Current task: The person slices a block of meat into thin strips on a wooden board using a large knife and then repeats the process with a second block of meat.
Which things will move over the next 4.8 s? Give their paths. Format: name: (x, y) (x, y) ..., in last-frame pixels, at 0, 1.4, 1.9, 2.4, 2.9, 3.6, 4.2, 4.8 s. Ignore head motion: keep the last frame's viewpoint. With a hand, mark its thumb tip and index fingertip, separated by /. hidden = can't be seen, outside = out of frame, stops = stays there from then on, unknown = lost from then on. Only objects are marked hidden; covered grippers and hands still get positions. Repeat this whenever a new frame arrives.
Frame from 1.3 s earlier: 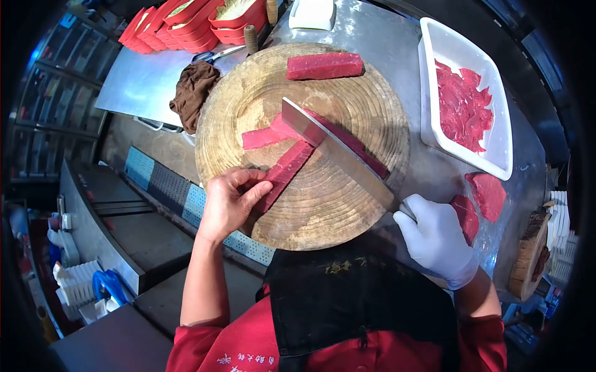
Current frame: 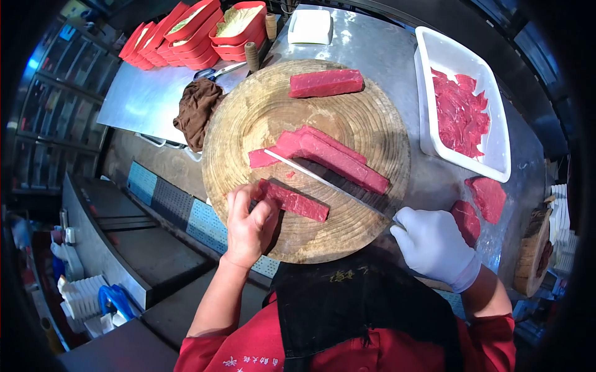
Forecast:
large steel cleaver: (328, 188) (312, 246) (317, 250) (300, 244) (251, 218) (306, 244) (303, 249) (296, 250)
dark red strip of raw meat: (292, 200) (299, 217) (300, 216) (298, 216) (290, 212) (300, 218) stops
left hand: (273, 213)/(272, 204) (278, 241)/(273, 230) (278, 229)/(263, 216) (262, 233)/(242, 231) (277, 231)/(264, 222) (280, 234)/(271, 227) (275, 227)/(268, 223) (277, 220)/(268, 215)
right hand: (395, 231)/(407, 229) (401, 277)/(400, 263) (403, 281)/(404, 264) (388, 272)/(387, 253) (329, 241)/(335, 239) (399, 275)/(400, 268) (390, 272)/(389, 258) (373, 256)/(364, 238)

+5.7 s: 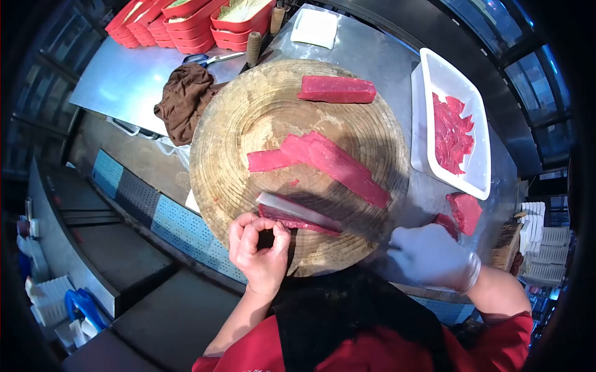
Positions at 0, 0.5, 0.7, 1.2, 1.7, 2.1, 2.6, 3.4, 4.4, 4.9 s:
large steel cleaver: (321, 221) (320, 244) (320, 245) (312, 246) (274, 235) (301, 235) (259, 212) (324, 244) (251, 211) (267, 204)
dark red strip of raw meat: (298, 221) (300, 217) (300, 217) (299, 218) (297, 217) (299, 218) (299, 216) (316, 224) (296, 214) (304, 207)
left hand: (277, 226)/(269, 224) (276, 230)/(269, 227) (276, 231)/(270, 227) (263, 240)/(264, 232) (264, 239)/(235, 243) (290, 242)/(271, 237) (301, 237)/(294, 233) (295, 232)/(289, 226) (291, 224)/(280, 216) (295, 216)/(284, 206)
right hand: (391, 254)/(399, 249) (409, 266)/(412, 261) (412, 266)/(415, 259) (404, 264)/(409, 257) (374, 253)/(380, 245) (393, 255)/(397, 247) (345, 244)/(351, 239) (409, 271)/(415, 267) (338, 252)/(347, 247) (345, 254)/(348, 244)

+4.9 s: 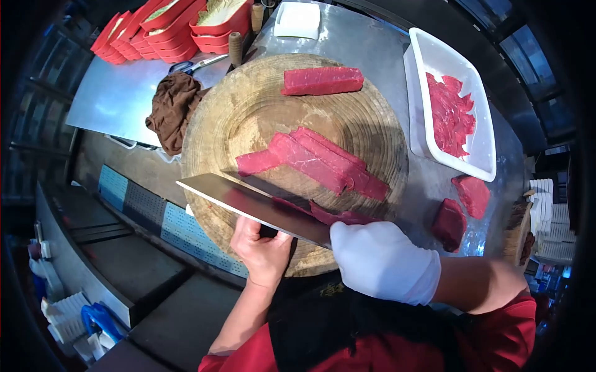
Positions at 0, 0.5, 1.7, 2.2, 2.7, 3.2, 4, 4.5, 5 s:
large steel cleaver: (256, 208) (322, 161) (285, 216) (276, 207) (332, 205) (332, 224) (344, 174) (326, 172) (299, 164)
dark red strip of raw meat: (296, 206) (328, 221) (326, 217) (324, 212) (326, 213) (325, 212) (320, 194) (334, 200) (321, 199)
left hand: (288, 217)/(276, 208) (310, 222)/(303, 221) (311, 225)/(309, 220) (317, 229)/(319, 220) (317, 227)/(321, 219) (316, 226)/(321, 213) (303, 191)/(306, 181) (307, 189)/(311, 181) (300, 194)/(305, 186)
right hand: (340, 253)/(343, 243) (388, 233)/(396, 224) (387, 243)/(386, 236) (372, 231)/(374, 220) (416, 242)/(420, 237) (426, 244)/(434, 239) (411, 218)/(417, 213) (401, 221)/(411, 214) (366, 215)/(378, 205)

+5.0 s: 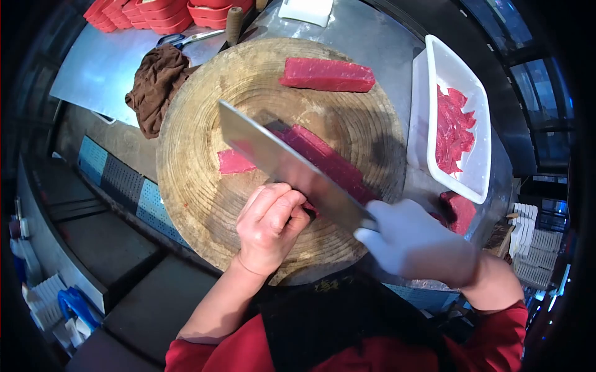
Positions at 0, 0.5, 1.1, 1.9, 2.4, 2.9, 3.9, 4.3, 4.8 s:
large steel cleaver: (291, 169) (328, 212) (341, 225) (393, 197) (402, 231) (459, 215) (455, 254) (456, 265) (392, 236)
dark red strip of raw meat: (310, 208) (313, 225) (314, 220) (304, 226) (304, 226) (304, 226) (304, 226) (306, 228) (336, 238)
pile of thin meat slices: (319, 158) (319, 158) (319, 158) (313, 175) (325, 170) (396, 105) (442, 127) stops
left hand: (288, 203)/(296, 196) (302, 224)/(303, 224) (308, 224)/(313, 224) (306, 206)/(317, 168) (328, 200)/(352, 153) (432, 152)/(427, 110) (254, 191)/(242, 165) (312, 251)/(320, 226) (337, 248)/(336, 245)
right hand: (359, 236)/(372, 226) (391, 266)/(399, 260) (412, 275)/(422, 271) (412, 245)/(403, 248) (404, 284)/(400, 288) (433, 277)/(426, 271) (435, 290)/(433, 286) (428, 308)/(426, 304) (388, 286)/(379, 285)

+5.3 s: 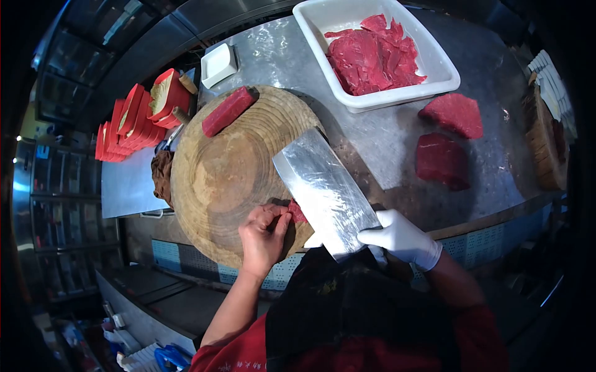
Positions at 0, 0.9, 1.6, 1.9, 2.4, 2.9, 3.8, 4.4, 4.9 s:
large steel cleaver: (324, 193) (308, 179) (290, 173) (304, 191) (282, 166) (275, 167) (237, 181) (223, 170) (240, 173)
dark red strip of raw meat: (296, 212) (291, 213) (279, 209) (281, 209) (280, 206) (275, 204) (251, 216) (256, 216) (260, 224)
left hand: (288, 215)/(284, 212) (284, 217)/(281, 213) (280, 219)/(277, 216) (281, 215)/(276, 207) (282, 212)/(278, 210) (273, 212)/(270, 208) (242, 221)/(242, 213) (247, 221)/(247, 213) (252, 230)/(257, 219)
right hand: (360, 236)/(358, 240) (343, 221)/(336, 221) (323, 215)/(314, 213) (340, 230)/(330, 227) (307, 210)/(312, 215) (298, 211)/(307, 216) (262, 219)/(277, 217) (250, 206)/(263, 205) (273, 203)/(282, 204)

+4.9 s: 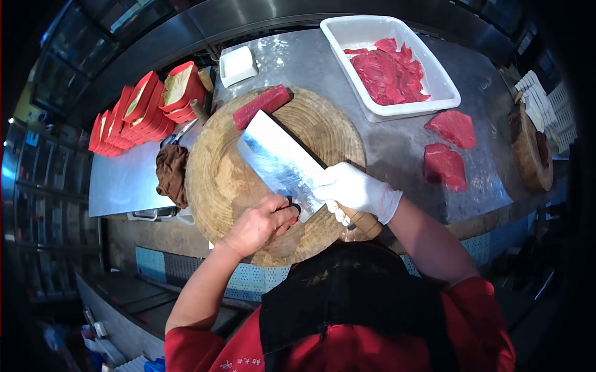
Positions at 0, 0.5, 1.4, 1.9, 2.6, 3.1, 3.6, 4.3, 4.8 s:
large steel cleaver: (282, 164) (359, 135) (344, 170) (330, 153) (321, 163) (314, 157) (387, 144) (443, 173) (430, 160)
dark red strip of raw meat: (292, 219) (332, 191) (325, 203) (321, 203) (319, 205) (322, 199) (325, 194) (350, 155) (368, 125)
left hand: (288, 223)/(296, 211) (320, 192)/(319, 182) (321, 206)/(319, 201) (320, 205)/(321, 204) (318, 205)/(319, 204) (315, 212)/(324, 205) (319, 212)/(313, 191) (343, 183)/(345, 167) (372, 148)/(369, 131)
right hand: (316, 193)/(322, 196) (386, 181)/(388, 184) (368, 208)/(363, 211) (355, 192)/(352, 194) (348, 203)/(347, 205) (340, 196)/(343, 201) (407, 190)/(407, 193) (445, 219)/(444, 221) (435, 206)/(429, 206)

